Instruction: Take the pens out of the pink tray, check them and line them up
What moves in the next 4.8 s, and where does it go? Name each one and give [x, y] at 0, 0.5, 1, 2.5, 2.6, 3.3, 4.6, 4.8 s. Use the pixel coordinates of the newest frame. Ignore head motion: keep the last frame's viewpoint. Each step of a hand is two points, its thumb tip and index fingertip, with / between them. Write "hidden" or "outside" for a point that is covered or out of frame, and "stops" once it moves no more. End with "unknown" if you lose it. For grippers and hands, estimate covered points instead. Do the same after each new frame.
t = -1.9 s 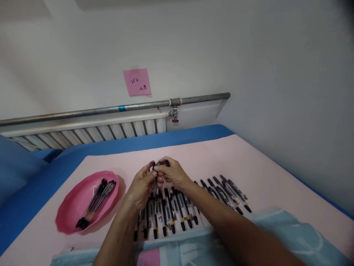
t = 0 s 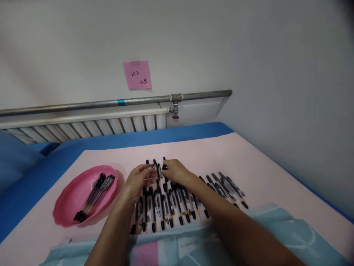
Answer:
clear pen cap with black clip: [165, 167] [162, 173] [163, 173] [165, 165] [165, 165] [170, 169] [163, 169] [163, 169]
left hand: [153, 167]/[153, 165] [153, 168]/[152, 166] [153, 167]/[152, 165] [152, 167]/[152, 166] [152, 167]/[152, 166] [153, 168]/[152, 166] [89, 186]/[90, 190] [93, 190]/[94, 193]
right hand: [164, 171]/[163, 171] [164, 177]/[162, 175] [164, 175]/[162, 173] [164, 167]/[164, 166] [164, 167]/[163, 167] [172, 173]/[170, 173] [171, 164]/[167, 162] [171, 164]/[167, 163]

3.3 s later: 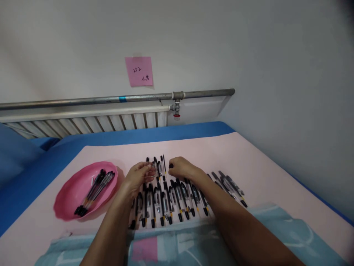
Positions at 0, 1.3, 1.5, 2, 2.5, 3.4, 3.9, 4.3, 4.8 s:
black and clear pen: hidden [92, 193] [94, 188] [133, 163] [151, 171] [153, 173] stops
clear pen cap with black clip: hidden [100, 176] [100, 177] [138, 151] [157, 159] [165, 154] [164, 156] [164, 155] [167, 153]
left hand: [153, 165]/[152, 164] [89, 182]/[90, 185] [94, 185]/[95, 188] [133, 163]/[134, 162] [157, 169]/[157, 171] [159, 168]/[160, 171] stops
right hand: [172, 171]/[170, 170] [171, 161]/[168, 160] [171, 162]/[168, 160] [158, 155]/[155, 158] [159, 153]/[159, 158] [159, 156]/[160, 156] [157, 156]/[160, 159] [159, 158]/[159, 157] [158, 155]/[161, 157]

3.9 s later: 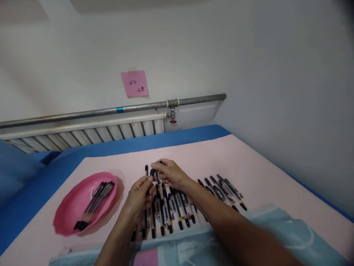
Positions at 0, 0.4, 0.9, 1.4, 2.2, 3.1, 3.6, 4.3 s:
black and clear pen: [150, 182] [150, 182] [151, 182] [152, 183] [152, 183] [150, 185] [160, 177] [169, 169]
clear pen cap with black clip: [160, 163] [160, 162] [163, 161] [165, 157] [163, 159] [158, 166] [165, 162] [173, 158]
right hand: [153, 164]/[157, 166] [155, 166]/[155, 165] [154, 163]/[158, 165] [161, 157]/[162, 158] [161, 160]/[164, 162] [153, 167]/[156, 170] unknown

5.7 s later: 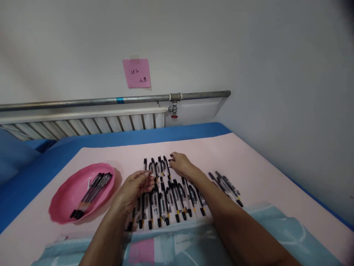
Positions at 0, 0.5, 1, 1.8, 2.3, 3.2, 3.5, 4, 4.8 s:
black and clear pen: hidden hidden [88, 193] [132, 167] [149, 171] [148, 175] [148, 175] [148, 176] [146, 177]
clear pen cap with black clip: hidden hidden [96, 180] [135, 154] [155, 159] [157, 160] [156, 160] [157, 160] [160, 154]
left hand: [149, 172]/[152, 173] [150, 173]/[151, 173] [88, 180]/[91, 183] [135, 166]/[136, 164] [154, 169]/[154, 168] [152, 169]/[152, 174] [152, 169]/[152, 174] [152, 169]/[152, 174] [148, 171]/[152, 174]
right hand: [172, 163]/[169, 158] [172, 163]/[169, 160] [172, 161]/[170, 161] [157, 155]/[155, 159] [156, 153]/[157, 156] [151, 161]/[151, 162] [150, 161]/[152, 162] [149, 161]/[151, 164] [157, 154]/[154, 154]

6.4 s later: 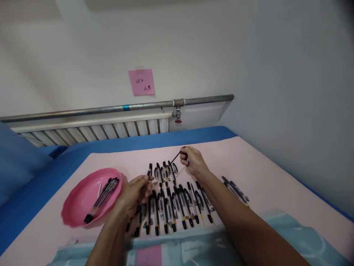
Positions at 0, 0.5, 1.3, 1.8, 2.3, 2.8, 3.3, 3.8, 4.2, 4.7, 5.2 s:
black and clear pen: [146, 185] [152, 183] [154, 186] [184, 165] [179, 170] [179, 170] [179, 170] [179, 170] [179, 170] hidden hidden
clear pen cap with black clip: [184, 155] [160, 166] [179, 159] [189, 156] [183, 159] [183, 169] [182, 167] [181, 168] [181, 168] hidden hidden
black and clear pen: hidden hidden hidden hidden hidden hidden hidden [100, 198] [101, 194] [148, 180] [153, 180]
clear pen cap with black clip: hidden hidden hidden hidden hidden hidden hidden [108, 184] [110, 184] [153, 169] [158, 170]
left hand: [151, 176]/[154, 179] [158, 176]/[157, 175] [159, 179]/[158, 171] [155, 178]/[156, 174] [156, 179]/[157, 176] [156, 179]/[157, 176] [155, 179]/[155, 176] [102, 184]/[101, 188] [112, 190]/[106, 192] [154, 175]/[154, 179] [158, 174]/[158, 176]
right hand: [178, 152]/[181, 151] [157, 167]/[159, 167] [153, 174]/[154, 176] [183, 155]/[184, 155] [179, 159]/[179, 163] [182, 171]/[184, 174] [183, 163]/[180, 159] [182, 162]/[179, 160] [182, 162]/[179, 161] [156, 162]/[153, 168] [158, 164]/[156, 170]

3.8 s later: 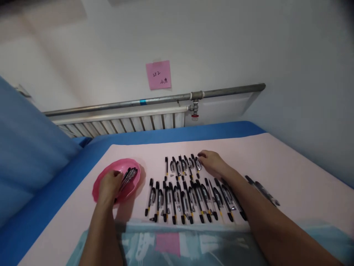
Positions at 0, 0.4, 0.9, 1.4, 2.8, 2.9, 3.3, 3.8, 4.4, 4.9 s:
black and clear pen: [122, 184] [123, 181] [168, 172] [172, 172] [172, 174] stops
clear pen cap with black clip: [129, 173] [130, 173] [172, 162] [177, 163] [186, 158] [183, 159] [184, 160] [186, 159] stops
left hand: [124, 172]/[123, 176] [132, 178]/[127, 180] [174, 168]/[173, 172] [178, 167]/[177, 169] [176, 168]/[176, 173] [176, 168]/[175, 173] [176, 169]/[175, 173] [176, 169]/[176, 172] [173, 170]/[176, 173] [174, 167]/[173, 173]
right hand: [200, 157]/[197, 156] [200, 158]/[197, 157] [176, 155]/[172, 161] [177, 157]/[175, 163] [175, 159]/[175, 160] stops

